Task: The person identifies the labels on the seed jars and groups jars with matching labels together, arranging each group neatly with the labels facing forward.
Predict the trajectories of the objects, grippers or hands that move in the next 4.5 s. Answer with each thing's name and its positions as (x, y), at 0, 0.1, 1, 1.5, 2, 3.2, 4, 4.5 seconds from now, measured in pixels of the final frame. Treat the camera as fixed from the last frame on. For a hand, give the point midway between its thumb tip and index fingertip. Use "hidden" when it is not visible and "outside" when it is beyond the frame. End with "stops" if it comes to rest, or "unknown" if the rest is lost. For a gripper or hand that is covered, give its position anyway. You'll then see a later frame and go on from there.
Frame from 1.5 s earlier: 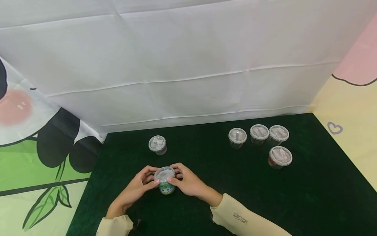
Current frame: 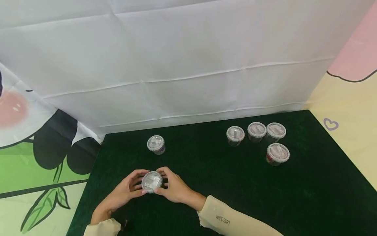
left hand: (143, 178) (144, 175) (169, 167) (187, 165) (198, 161) (209, 152) (218, 144) (221, 138)
right hand: (151, 179) (153, 178) (186, 161) (201, 158) (212, 155) (232, 149) (236, 143) (235, 139)

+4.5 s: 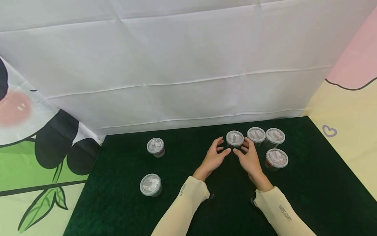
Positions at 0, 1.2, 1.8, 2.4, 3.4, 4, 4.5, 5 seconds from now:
seed jar with red label: (234, 140) (235, 141) (229, 147) (222, 156) (219, 159) stops
left hand: (220, 142) (224, 141) (216, 146) (212, 149) (209, 152) (208, 151) stops
right hand: (235, 143) (233, 141) (227, 145) (220, 151) stops

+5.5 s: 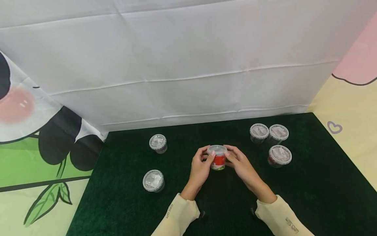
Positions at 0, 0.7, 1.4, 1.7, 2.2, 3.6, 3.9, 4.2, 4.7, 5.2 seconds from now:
seed jar with red label: (217, 157) (218, 159) (218, 160) (216, 159) (218, 160) (213, 151) (212, 147) (212, 142) (213, 140) (213, 139)
left hand: (207, 149) (207, 150) (207, 151) (205, 150) (207, 153) (202, 143) (201, 139) (201, 135) stops
right hand: (220, 148) (218, 149) (219, 149) (218, 149) (217, 151) (213, 142) (212, 139) (211, 136) stops

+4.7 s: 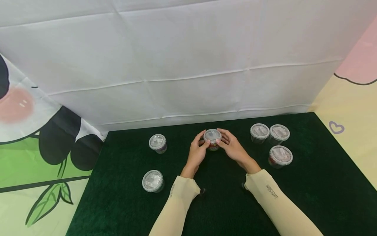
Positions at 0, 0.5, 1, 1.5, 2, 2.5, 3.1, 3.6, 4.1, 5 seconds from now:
left hand: (202, 134) (203, 135) (203, 136) (200, 137) (201, 141) (216, 146) (232, 151) (242, 152) (249, 154) (261, 155)
right hand: (212, 134) (212, 135) (212, 135) (214, 135) (223, 140) (237, 140) (259, 142) (275, 144) (283, 149) (279, 156)

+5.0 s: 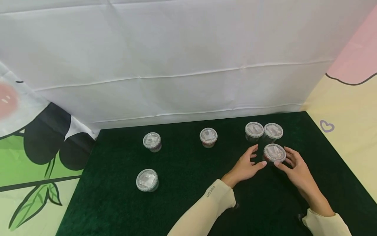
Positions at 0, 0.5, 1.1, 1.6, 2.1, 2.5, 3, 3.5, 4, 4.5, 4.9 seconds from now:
seed jar with red label: (274, 155) (273, 155) (266, 156) (253, 162) (242, 167) (234, 164) (230, 165) (227, 165) (223, 165) stops
left hand: (255, 153) (262, 155) (254, 155) (241, 156) (233, 158) (225, 155) (220, 156) (216, 155) (213, 154) stops
right hand: (273, 154) (272, 154) (265, 154) (252, 157) (242, 158) (235, 157) (229, 155) (226, 155) (224, 155) stops

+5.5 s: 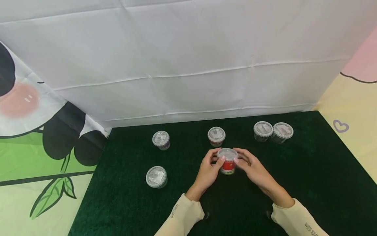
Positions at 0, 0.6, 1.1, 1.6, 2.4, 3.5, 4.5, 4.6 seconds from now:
seed jar with red label: (227, 161) (229, 162) (228, 164) (227, 162) (228, 164) (238, 151) (238, 142) (238, 141)
left hand: (218, 152) (219, 154) (219, 154) (218, 154) (219, 154) (229, 148) (231, 141) (231, 140)
right hand: (228, 153) (227, 154) (227, 154) (226, 153) (227, 153) (237, 147) (237, 140) (237, 139)

